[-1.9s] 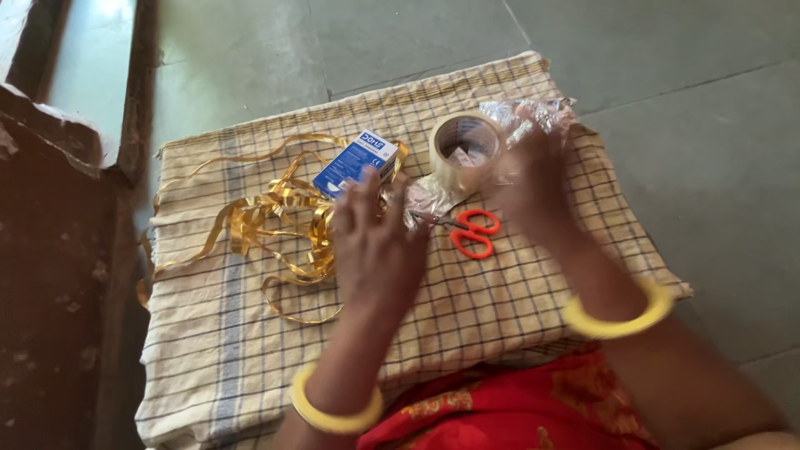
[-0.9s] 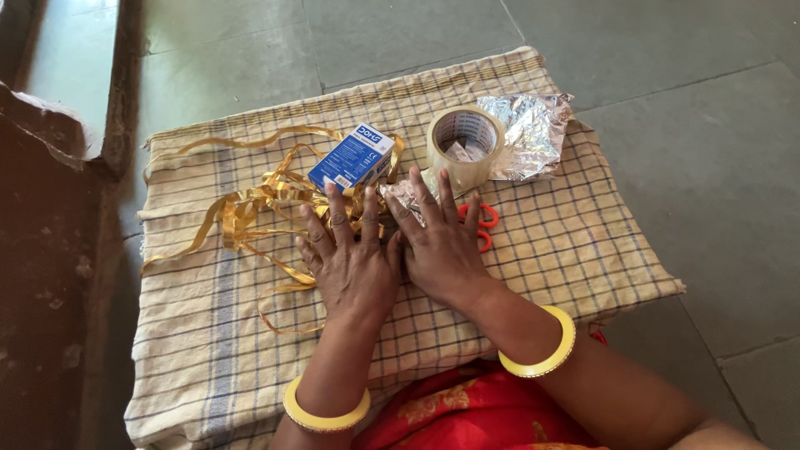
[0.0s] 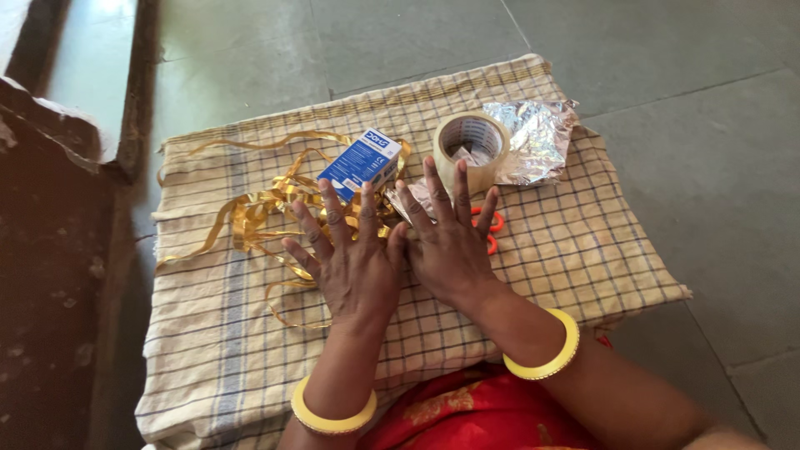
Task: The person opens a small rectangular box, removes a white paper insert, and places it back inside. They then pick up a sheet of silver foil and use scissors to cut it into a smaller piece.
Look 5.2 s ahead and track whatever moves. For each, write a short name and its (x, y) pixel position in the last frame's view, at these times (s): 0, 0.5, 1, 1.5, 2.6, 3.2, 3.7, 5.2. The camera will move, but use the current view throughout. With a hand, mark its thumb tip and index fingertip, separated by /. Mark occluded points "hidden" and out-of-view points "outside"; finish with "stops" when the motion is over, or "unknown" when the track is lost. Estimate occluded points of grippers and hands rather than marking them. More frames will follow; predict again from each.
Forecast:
DOMS sharpener cardboard box: (360, 165) (360, 165) (360, 165) (360, 165) (369, 160) (350, 156) (383, 229) (384, 244)
left hand: (403, 225)/(366, 185) (404, 225)/(366, 186) (404, 226)/(367, 186) (404, 226)/(366, 187) (375, 192)/(339, 162) (352, 203)/(309, 148) (376, 259)/(328, 215) (323, 253)/(330, 225)
right hand: (398, 235)/(398, 184) (400, 234)/(401, 182) (400, 233)/(401, 183) (400, 234)/(403, 181) (407, 234)/(401, 186) (413, 221)/(414, 177) (436, 227)/(421, 212) (435, 240)/(425, 209)

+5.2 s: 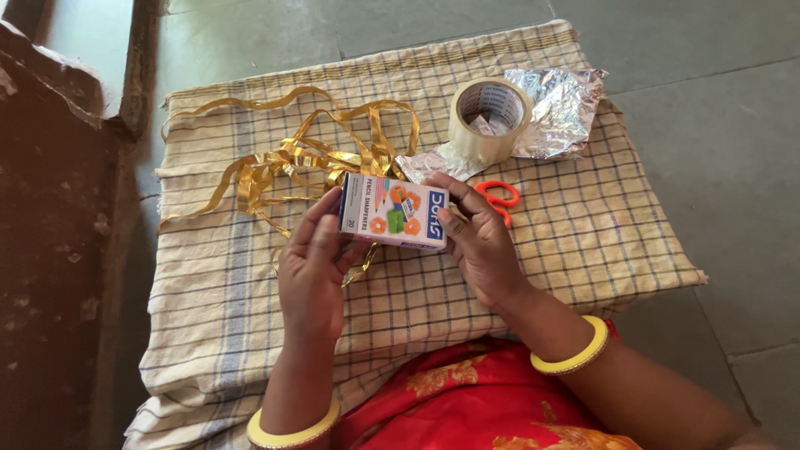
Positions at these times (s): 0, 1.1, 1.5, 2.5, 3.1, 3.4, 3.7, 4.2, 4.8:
DOMS sharpener cardboard box: (394, 212) (398, 223) (396, 222) (406, 243) (406, 246) (405, 249) (407, 254) (403, 246) (394, 222)
small packaged pencil sharpener: hidden hidden hidden hidden (396, 242) (396, 243) (399, 257) (391, 239) (382, 219)
small packaged pencil sharpener: hidden hidden hidden hidden (404, 279) (402, 278) (400, 274) (395, 273) (387, 259)
left hand: (330, 221)/(338, 192) (355, 241)/(358, 215) (348, 236)/(352, 216) (362, 234)/(341, 231) (369, 176)/(361, 170) (368, 181)/(358, 179) (390, 219)/(369, 197) (373, 233)/(371, 194) (359, 206)/(360, 168)
right hand: (445, 213)/(436, 181) (392, 263)/(401, 192) (426, 222)/(438, 161) (474, 163)/(456, 159) (385, 145)/(387, 127) (406, 207)/(427, 187) (413, 236)/(413, 212) (421, 230)/(410, 183) (409, 204)/(398, 152)

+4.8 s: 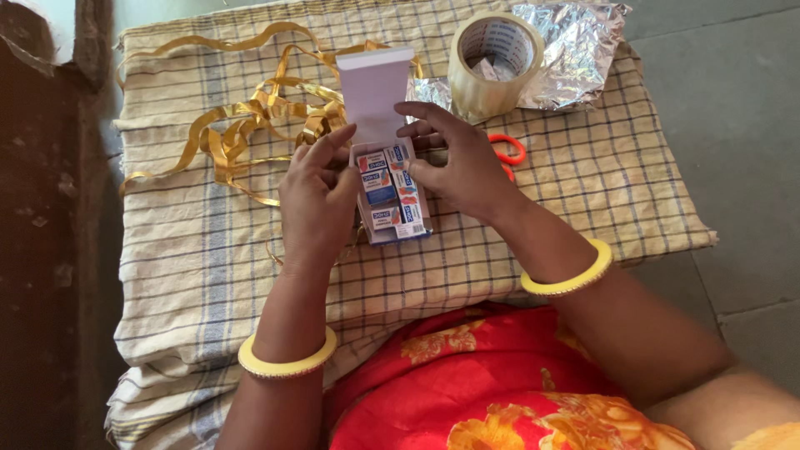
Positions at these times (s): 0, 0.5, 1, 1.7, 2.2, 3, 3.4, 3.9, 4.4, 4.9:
DOMS sharpener cardboard box: (390, 185) (386, 182) (391, 188) (394, 187) (399, 204) (393, 222) (393, 222) (393, 222) (393, 222) (400, 188)
small packaged pencil sharpener: (376, 183) (376, 183) (376, 183) (384, 177) (391, 173) (400, 175) (407, 162) (406, 163) (393, 163) (392, 193)
left hand: (351, 168)/(352, 126) (349, 167)/(348, 131) (363, 174)/(368, 165) (386, 216)/(380, 181) (393, 190)/(373, 169) (389, 166)/(385, 157) (400, 194)/(374, 157) (398, 188)/(387, 147) (395, 177)/(380, 147) (393, 205)/(380, 180)
right hand: (405, 165)/(394, 107) (403, 165)/(395, 105) (407, 170)/(400, 108) (404, 173)/(398, 113) (414, 161)/(408, 141) (421, 163)/(396, 166) (431, 155)/(401, 155) (429, 157)/(406, 159) (431, 148)/(415, 139) (413, 194)/(401, 149)

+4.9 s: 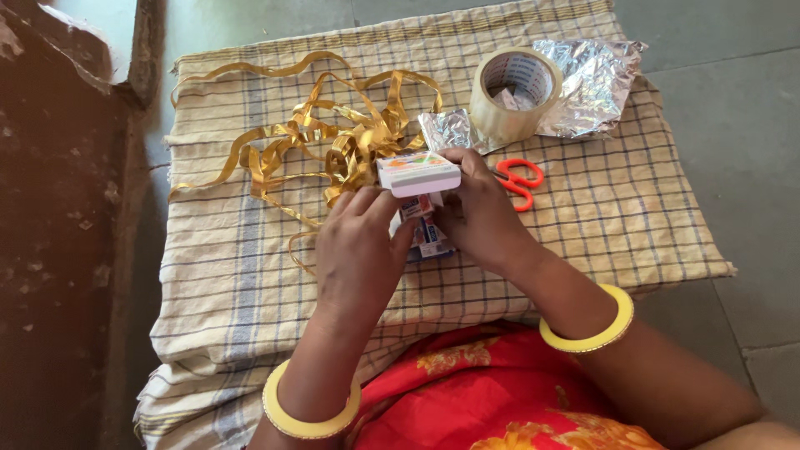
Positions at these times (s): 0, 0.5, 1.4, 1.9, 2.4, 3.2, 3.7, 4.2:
left hand: (413, 221)/(402, 198) (397, 222)/(397, 205) (391, 227)/(389, 206) (391, 221)/(393, 204) (415, 250)/(428, 250) (413, 248)/(438, 250) (406, 261)/(414, 253) (398, 246)/(401, 220)

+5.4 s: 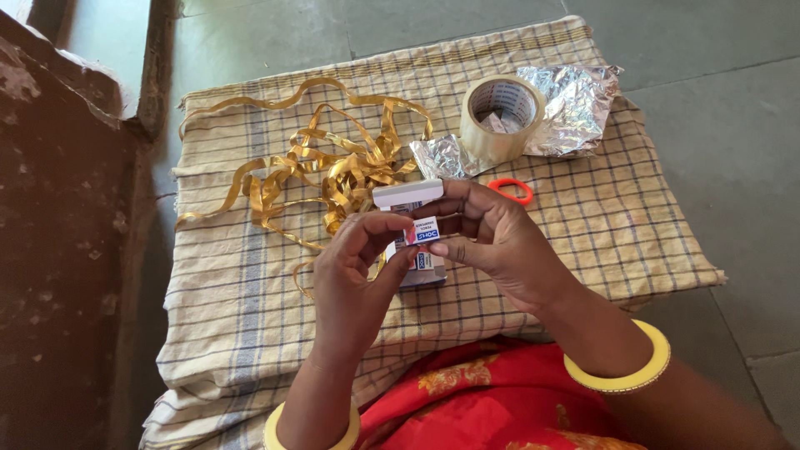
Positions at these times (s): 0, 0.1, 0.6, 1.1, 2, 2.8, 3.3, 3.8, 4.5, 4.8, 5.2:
DOMS sharpener cardboard box: (415, 250) (415, 250) (415, 250) (413, 229) (404, 230) (405, 230) (408, 229) (413, 228) (413, 226) stops
small packaged pencil sharpener: (422, 231) (422, 233) (420, 257) (410, 267) (403, 262) hidden hidden hidden hidden hidden hidden
left hand: (417, 254)/(408, 225) (416, 255)/(407, 226) (408, 274)/(404, 256) (398, 271)/(387, 256) (392, 272)/(382, 258) (392, 274)/(382, 258) (390, 275)/(380, 260) (393, 273)/(381, 258) (414, 273)/(399, 259) (415, 271)/(404, 250) (425, 276)/(403, 236)
right hand: (437, 246)/(426, 194) (435, 247)/(424, 193) (435, 269)/(422, 244) (427, 278)/(415, 249) (419, 277)/(414, 266) (424, 276)/(406, 267) (423, 278)/(407, 274) (440, 276)/(417, 271) (426, 269)/(420, 241) (431, 269)/(423, 250) (435, 273)/(426, 256)

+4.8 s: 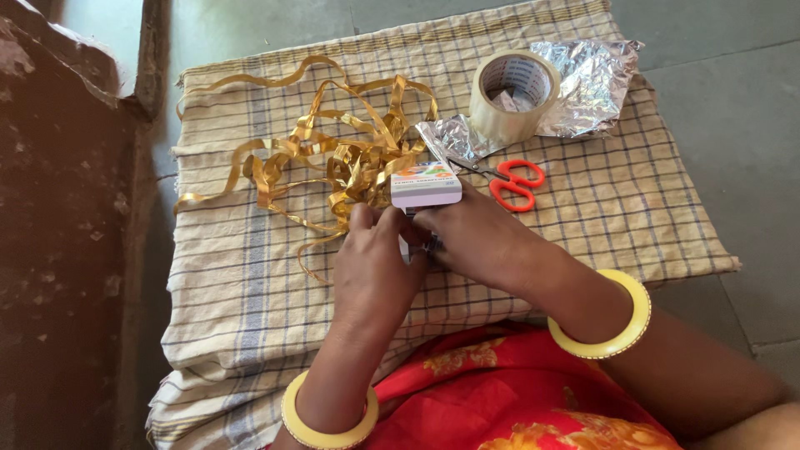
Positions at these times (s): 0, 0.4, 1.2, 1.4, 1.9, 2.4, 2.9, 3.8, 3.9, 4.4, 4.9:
DOMS sharpener cardboard box: (425, 202) (428, 201) (424, 214) (423, 206) (423, 213) (423, 211) (420, 218) (417, 214) (415, 213) (416, 213) (422, 211)
left hand: (420, 254)/(409, 233) (430, 260)/(408, 219) (401, 241)/(412, 214) (404, 245)/(432, 207) (407, 247)/(441, 224) (415, 250)/(401, 188) (411, 241)/(396, 203) (395, 214)/(380, 203) (391, 216)/(378, 202) (425, 231)/(401, 203) (412, 223)/(409, 174)
right hand: (437, 253)/(429, 234) (440, 257)/(431, 240) (441, 246)/(440, 165) (441, 247)/(440, 162) (445, 240)/(448, 170) (433, 241)/(437, 160) (440, 237)/(419, 173) (423, 148)/(434, 142) (424, 154)/(428, 143) (415, 168)/(420, 143) (418, 170)/(417, 148)

